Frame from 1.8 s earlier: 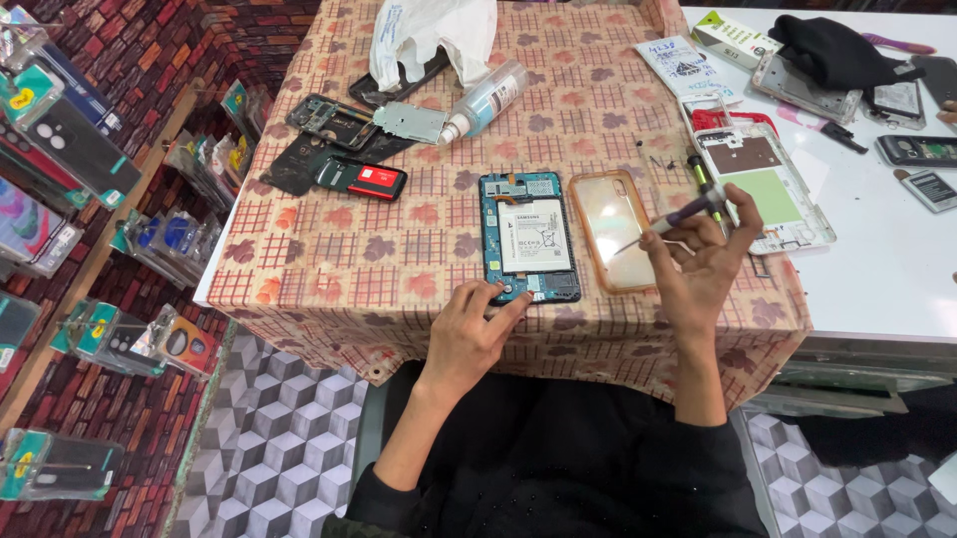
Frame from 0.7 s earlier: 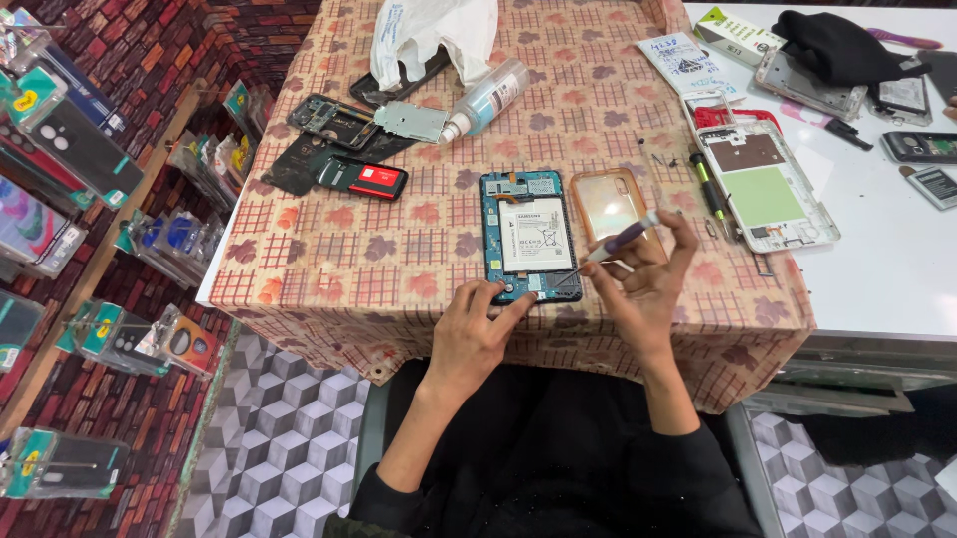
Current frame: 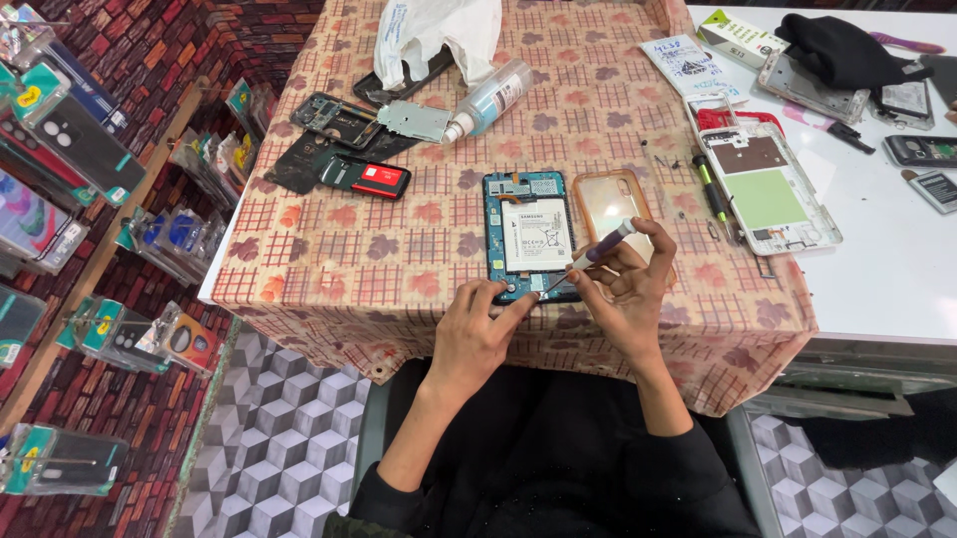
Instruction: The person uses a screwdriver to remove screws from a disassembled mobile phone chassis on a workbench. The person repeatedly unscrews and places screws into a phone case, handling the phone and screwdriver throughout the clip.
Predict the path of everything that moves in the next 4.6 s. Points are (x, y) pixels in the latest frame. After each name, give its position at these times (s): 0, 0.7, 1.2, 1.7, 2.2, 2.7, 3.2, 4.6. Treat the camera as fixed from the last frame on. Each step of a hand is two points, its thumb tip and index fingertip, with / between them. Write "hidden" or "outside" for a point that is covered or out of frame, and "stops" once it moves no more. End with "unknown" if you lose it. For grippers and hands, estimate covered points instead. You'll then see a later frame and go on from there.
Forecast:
purple-handled screwdriver: (591, 257) (584, 263) (563, 266) (548, 267) (561, 265) (560, 265) (565, 266) (660, 237)
left hand: (511, 315)/(532, 293) (510, 316)/(532, 292) (503, 317)/(533, 289) (513, 314)/(533, 291) (500, 317)/(531, 292) (507, 317)/(535, 290) (500, 321)/(531, 291) (574, 335)/(568, 282)
right hand: (576, 273)/(632, 223) (571, 278)/(621, 228) (554, 277)/(589, 233) (555, 285)/(561, 248) (547, 272)/(589, 235) (558, 277)/(580, 236) (556, 276)/(597, 236) (651, 228)/(724, 212)

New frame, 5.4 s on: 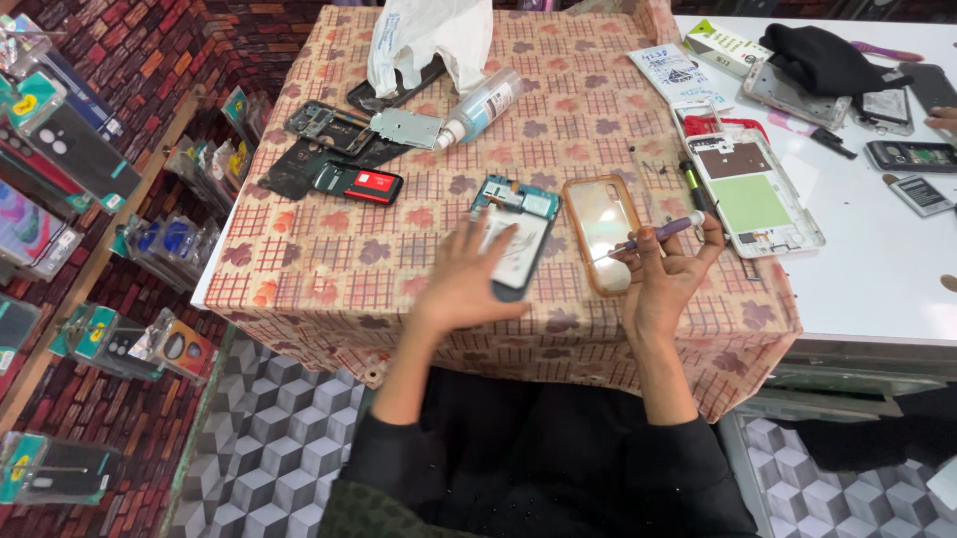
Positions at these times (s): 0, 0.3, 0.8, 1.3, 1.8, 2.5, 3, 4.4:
purple-handled screwdriver: (650, 238) (649, 238) (627, 230) (592, 229) (592, 232) (583, 230) (575, 234) (643, 208)
open teal phone chassis with white battery: (507, 236) (477, 246) (478, 256) (491, 261) stops
left hand: (530, 314)/(511, 224) (455, 274)/(448, 194) (534, 235)/(520, 206) (551, 257)/(538, 229) (550, 263)/(538, 235) (551, 265)/(549, 256) (552, 269)/(551, 259) (550, 259)/(553, 247)
right hand: (646, 231)/(702, 214) (640, 230)/(698, 213) (617, 233)/(682, 200) (573, 233)/(628, 190) (570, 237)/(623, 195) (570, 241)/(602, 193) (582, 235)/(596, 197) (651, 201)/(700, 176)

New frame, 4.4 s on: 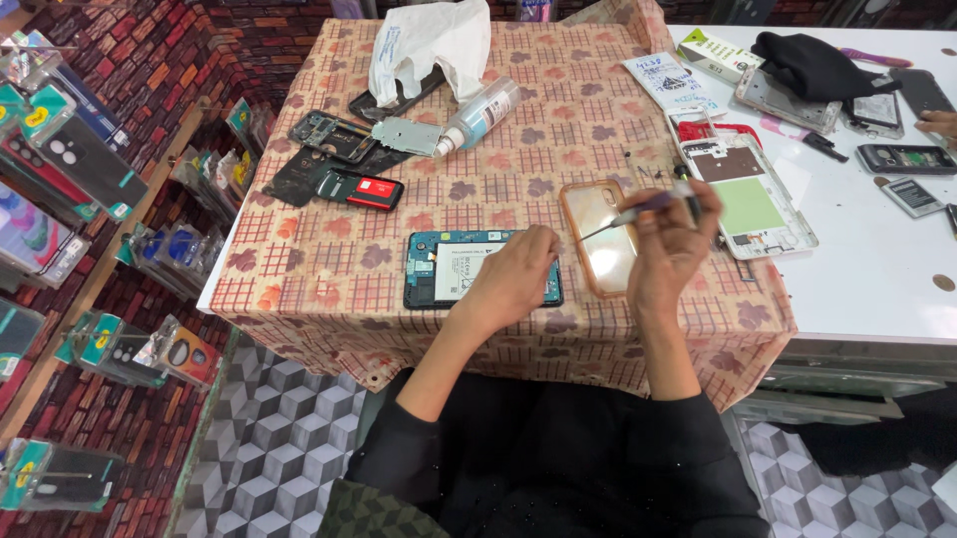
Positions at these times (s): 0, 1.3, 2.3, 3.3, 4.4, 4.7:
purple-handled screwdriver: (634, 214) (584, 204) (570, 201) stops
left hand: (544, 265)/(546, 252) (548, 232)/(547, 227) (544, 237)/(546, 232) stops
right hand: (642, 207)/(689, 182) (573, 201)/(609, 169) (564, 210)/(586, 163) (573, 202)/(586, 160) (563, 220)/(585, 175) (568, 216)/(584, 174)

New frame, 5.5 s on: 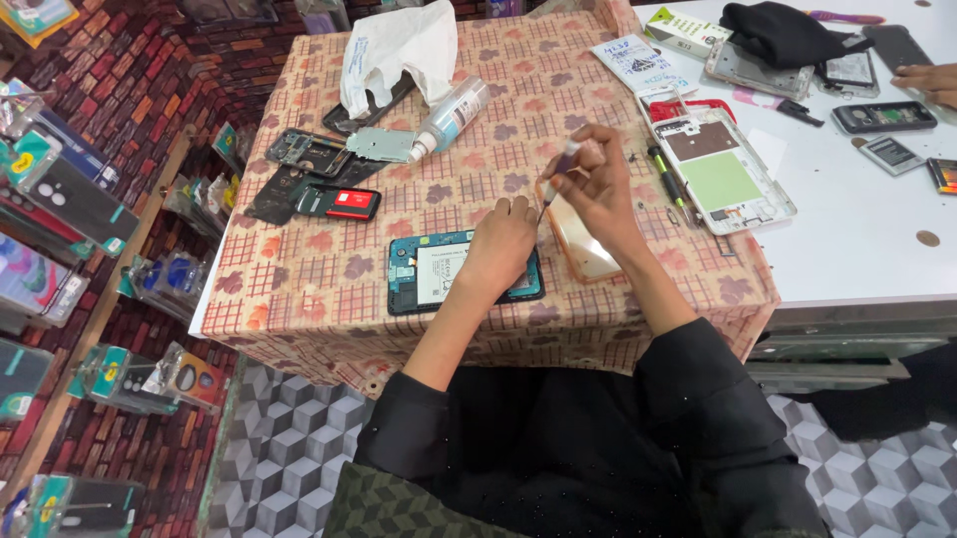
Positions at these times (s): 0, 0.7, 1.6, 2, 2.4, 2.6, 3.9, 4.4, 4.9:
purple-handled screwdriver: (555, 182) (582, 163) (580, 164) (590, 160) (604, 153) (584, 163) (547, 189) (548, 189) (537, 193)
left hand: (514, 244)/(525, 225) (517, 242)/(525, 225) (523, 239)/(529, 225) (543, 234)/(542, 219) (575, 236)/(574, 217) (575, 237)/(571, 223) (524, 228)/(521, 222) stops
right hand: (551, 180)/(576, 141) (578, 154)/(614, 120) (577, 153)/(612, 120) (591, 152)/(628, 119) (601, 149)/(641, 118) (582, 156)/(615, 125) (538, 187)/(567, 151) (539, 185)/(567, 149) (529, 198)/(551, 157)

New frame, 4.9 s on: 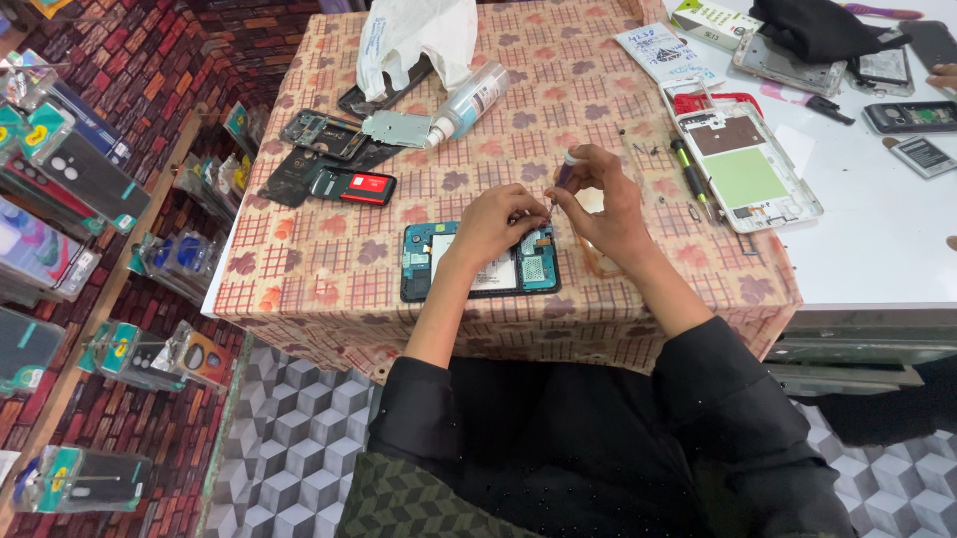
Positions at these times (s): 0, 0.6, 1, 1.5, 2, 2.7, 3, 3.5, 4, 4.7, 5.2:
purple-handled screwdriver: (559, 188) (558, 183) (561, 181) (561, 178) (559, 179) (556, 179) (553, 180) (552, 179) (552, 180) (600, 143) (595, 146)
right hand: (550, 193)/(575, 152) (549, 191)/(575, 147) (552, 186)/(581, 142) (550, 186)/(575, 140) (547, 188)/(570, 141) (554, 191)/(568, 145) (554, 188)/(563, 145) (559, 192)/(563, 143) (547, 190)/(557, 141) (594, 149)/(639, 103) (590, 154)/(625, 105)

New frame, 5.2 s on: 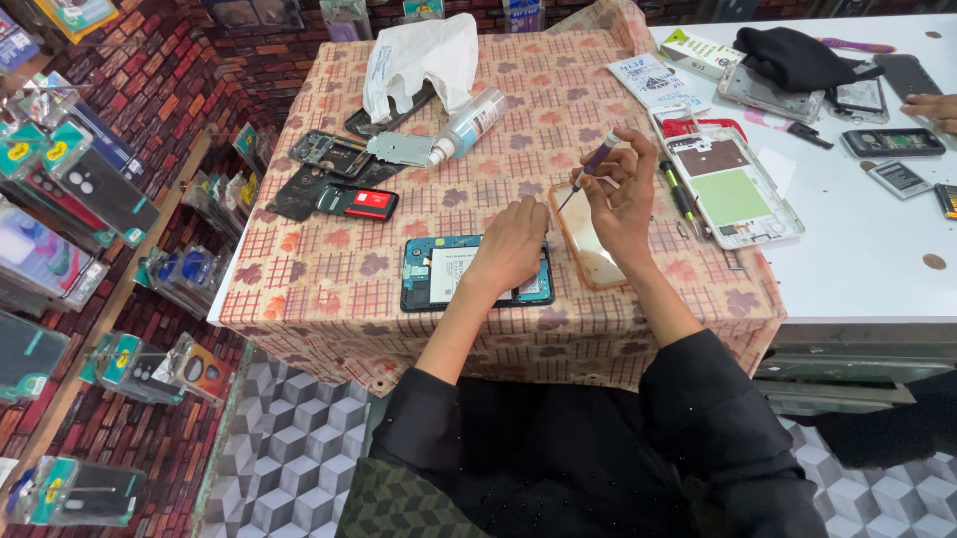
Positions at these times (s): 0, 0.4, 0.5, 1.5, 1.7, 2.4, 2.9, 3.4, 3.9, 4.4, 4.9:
purple-handled screwdriver: (589, 170) (627, 158) (635, 156) (624, 162) (623, 160) (625, 163) (627, 165) (620, 167) (612, 169) (573, 193) (568, 197)
left hand: (529, 241)/(537, 227) (574, 243)/(571, 219) (595, 240)/(590, 220) (569, 256)/(566, 242) (591, 247)/(582, 234) (570, 270)/(533, 236) (496, 300)/(513, 273) (510, 280)/(507, 227) (527, 244)/(491, 204) (529, 269)/(529, 221) (542, 235)/(533, 225)
right hand: (584, 178)/(617, 133) (625, 163)/(679, 123) (630, 160)/(689, 122) (621, 165)/(672, 124) (619, 164)/(672, 126) (622, 164)/(674, 125) (621, 169)/(670, 126) (617, 169)/(662, 127) (607, 172)/(653, 128) (565, 199)/(596, 149) (561, 201)/(585, 151)

